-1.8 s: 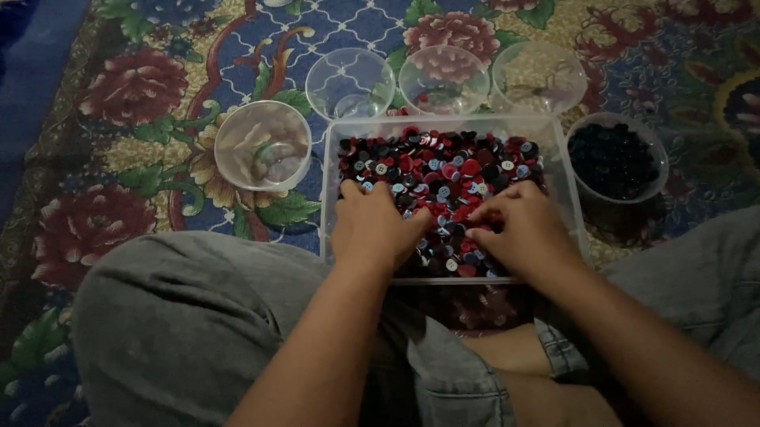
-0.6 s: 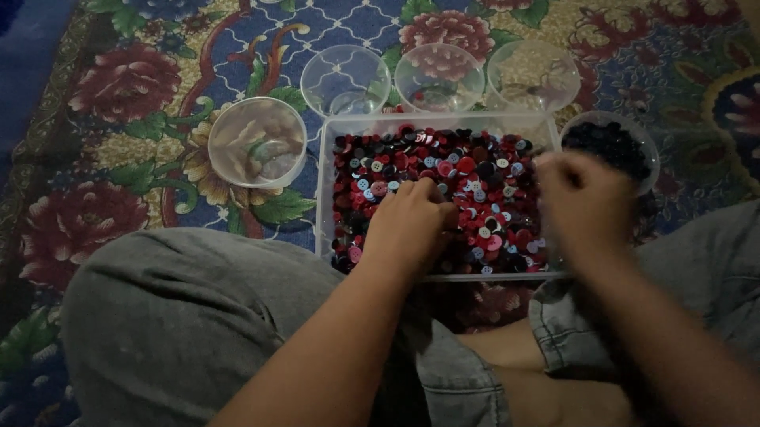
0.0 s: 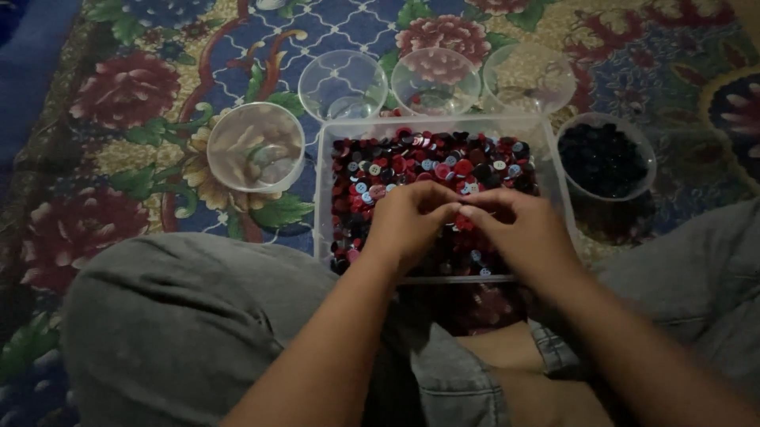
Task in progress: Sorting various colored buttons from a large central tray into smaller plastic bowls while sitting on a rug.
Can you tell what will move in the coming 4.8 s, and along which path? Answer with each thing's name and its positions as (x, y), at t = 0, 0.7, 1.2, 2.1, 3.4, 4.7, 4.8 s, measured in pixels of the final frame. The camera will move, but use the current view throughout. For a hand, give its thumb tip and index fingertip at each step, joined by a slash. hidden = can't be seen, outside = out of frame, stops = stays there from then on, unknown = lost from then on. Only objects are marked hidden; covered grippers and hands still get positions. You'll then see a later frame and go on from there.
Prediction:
left hand: (450, 213)/(453, 206) (420, 205)/(421, 183) (463, 227)/(462, 208) (480, 231)/(471, 223) (408, 187)/(407, 183) (406, 197)/(403, 190) (406, 198)/(402, 190)
right hand: (471, 217)/(469, 209) (521, 204)/(519, 189) (496, 221)/(496, 213) (555, 177)/(548, 164) (498, 192)/(496, 179) (503, 212)/(499, 195) (504, 211)/(500, 196)

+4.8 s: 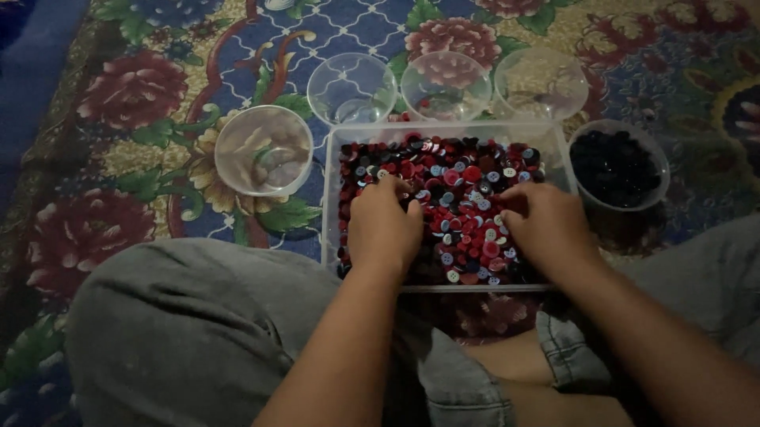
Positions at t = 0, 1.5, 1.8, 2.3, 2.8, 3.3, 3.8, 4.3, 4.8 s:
left hand: (411, 204)/(407, 195) (396, 198)/(391, 201) (396, 196)/(392, 200) (417, 187)/(421, 183) (448, 200)/(443, 195) (423, 188)/(426, 181) (400, 164)/(358, 149) (418, 119)/(361, 140) (427, 141)/(408, 149)
right hand: (509, 217)/(505, 201) (423, 193)/(420, 175) (444, 198)/(442, 191) (467, 195)/(468, 188) (466, 206)/(463, 196) (506, 181)/(507, 168) (520, 164)/(525, 143) (475, 138)/(493, 147) (430, 165)/(442, 148)

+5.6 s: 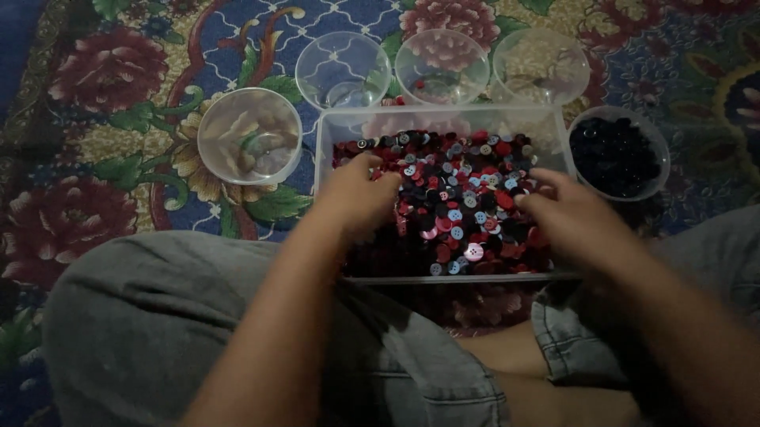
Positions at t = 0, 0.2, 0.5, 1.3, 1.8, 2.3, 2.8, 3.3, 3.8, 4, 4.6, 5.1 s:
small dark button: hidden hidden hidden (458, 167) (457, 178) (468, 190) (475, 197) hidden hidden hidden hidden hidden
left hand: (395, 181)/(382, 174) (398, 181)/(387, 168) (418, 184)/(405, 173) (451, 175)/(443, 169) (456, 185)/(444, 180) (460, 194)/(457, 184) (464, 200)/(457, 193) (424, 178)/(440, 191) (399, 185)/(419, 188) (395, 181)/(396, 178) (411, 195)/(405, 187) (428, 201)/(420, 188)
right hand: (519, 202)/(526, 179) (500, 207)/(515, 180) (469, 199)/(466, 181) (475, 195)/(470, 169) (470, 199)/(465, 177) (486, 198)/(478, 182) (487, 204)/(485, 185) (607, 166)/(606, 156) (589, 147)/(604, 134) (507, 170)/(511, 149) (467, 211)/(466, 194) (440, 194)/(436, 176)

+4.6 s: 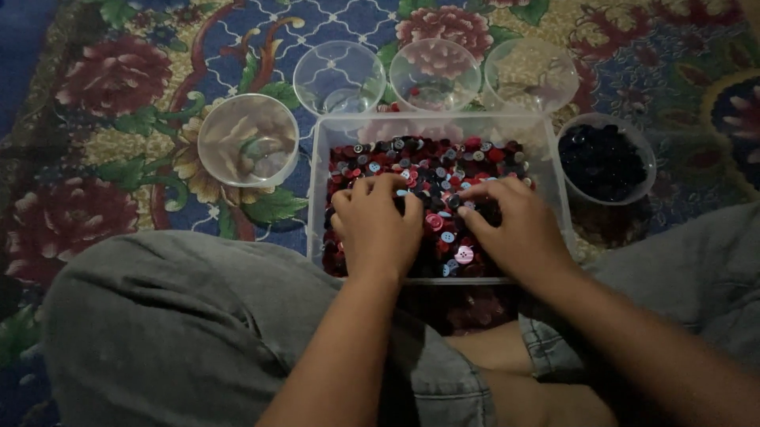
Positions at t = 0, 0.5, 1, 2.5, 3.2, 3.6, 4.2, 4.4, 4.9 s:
small dark button: hidden hidden hidden (453, 180) (548, 152) hidden hidden hidden hidden
left hand: (409, 199)/(404, 191) (426, 205)/(418, 193) (417, 193)/(418, 190) (453, 198)/(449, 187) (425, 189)/(428, 178) (395, 193)/(390, 175) (397, 213)/(395, 212) (402, 205)/(402, 205) (420, 177)/(414, 166)
right hand: (464, 215)/(462, 198) (438, 199)/(434, 182) (445, 196)/(447, 177) (461, 202)/(461, 183) (559, 159)/(558, 147) (554, 166)/(552, 146) (468, 195)/(463, 184) (440, 181)/(438, 165) (445, 183)/(447, 173)

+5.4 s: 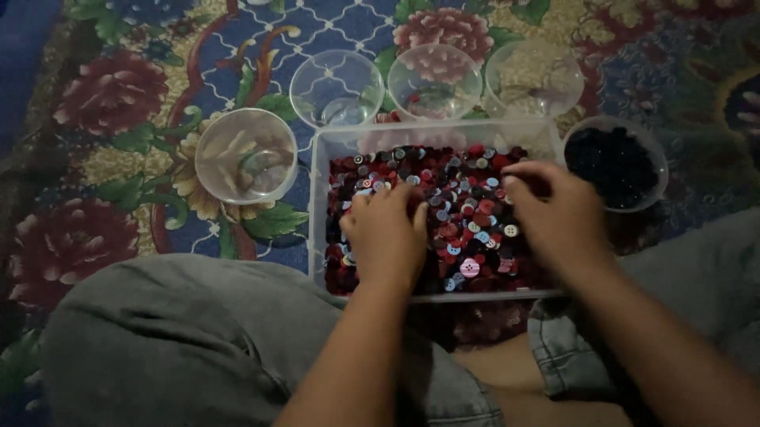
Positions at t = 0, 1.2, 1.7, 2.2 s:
left hand: (425, 205)/(419, 199) (411, 197)/(408, 186) (426, 235)/(423, 225) (420, 241)/(404, 250)
right hand: (512, 185)/(507, 172) (607, 170)/(624, 160) (468, 218)/(462, 200) (428, 203)/(426, 192)

